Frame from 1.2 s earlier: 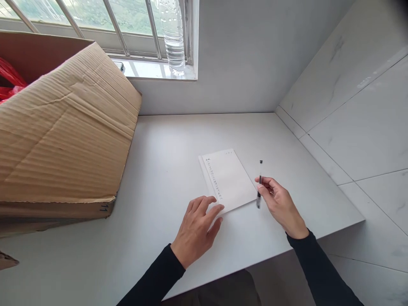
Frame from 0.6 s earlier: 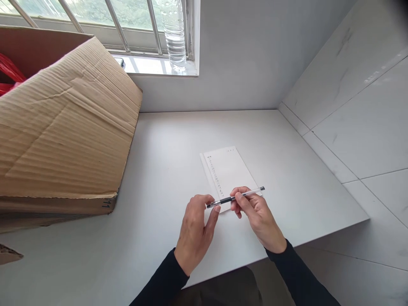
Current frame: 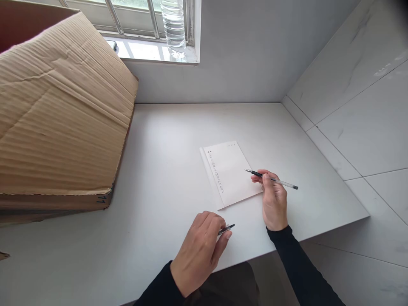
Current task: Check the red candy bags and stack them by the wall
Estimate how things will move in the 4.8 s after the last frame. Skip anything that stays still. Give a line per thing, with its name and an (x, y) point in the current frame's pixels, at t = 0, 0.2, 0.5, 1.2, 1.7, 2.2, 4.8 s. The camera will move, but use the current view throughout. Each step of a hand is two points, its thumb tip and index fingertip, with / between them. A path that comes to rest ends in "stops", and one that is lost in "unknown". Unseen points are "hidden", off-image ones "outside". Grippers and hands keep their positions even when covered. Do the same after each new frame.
black and clear pen: (272, 178) (273, 182) (270, 185) (249, 198) (238, 208) (246, 226) (237, 181)
pen cap: (227, 229) (230, 227) (218, 218) (215, 214) (215, 224) hidden hidden
white notepad: (229, 173) (229, 172) (226, 172) (220, 178) stops
left hand: (225, 233)/(226, 236) (226, 230)/(228, 229) (214, 223)/(217, 222) (210, 221)/(215, 215) (213, 229)/(219, 225) (224, 247)/(225, 251) outside
right hand: (268, 176)/(258, 176) (266, 177)/(258, 178) (259, 180)/(256, 180) (235, 196)/(231, 207) (221, 210)/(210, 224) (237, 224)/(211, 221) outside

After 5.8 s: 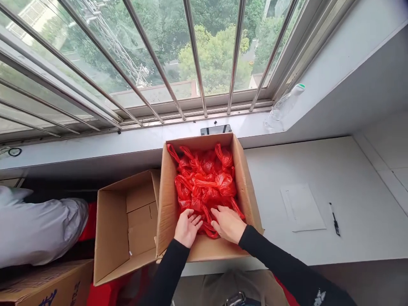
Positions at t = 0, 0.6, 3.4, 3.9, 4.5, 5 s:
left hand: (189, 203)/(194, 204) (200, 221)/(195, 211) unknown
right hand: (213, 223)/(212, 213) (265, 297)/(255, 286) unknown

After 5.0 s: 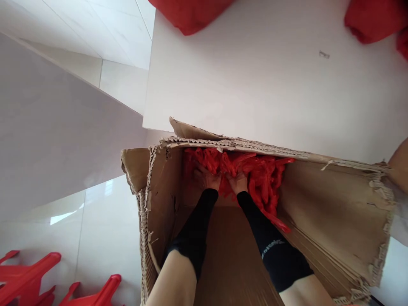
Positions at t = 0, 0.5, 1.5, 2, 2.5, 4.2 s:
large bunch of red candy bags: (220, 166) (225, 180) hidden hidden hidden hidden
left hand: (220, 170)/(195, 161) (209, 176)/(201, 173) unknown
right hand: (228, 170)/(233, 170) (235, 184)/(239, 184) unknown

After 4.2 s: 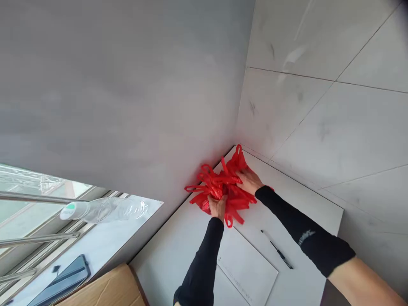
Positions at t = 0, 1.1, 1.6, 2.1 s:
large bunch of red candy bags: (224, 187) (238, 154) (238, 154) hidden

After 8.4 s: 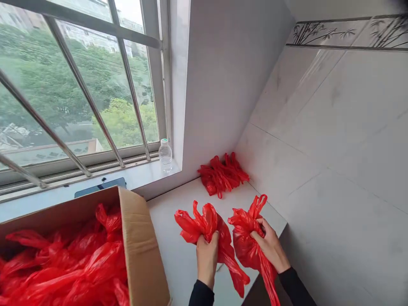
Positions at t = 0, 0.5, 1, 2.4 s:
small bunch of red candy bags: (251, 238) (229, 168) (229, 162) (229, 162)
right hand: (254, 231)/(253, 228) (225, 163)/(226, 158) (224, 161)/(221, 159) (245, 191)/(245, 190)

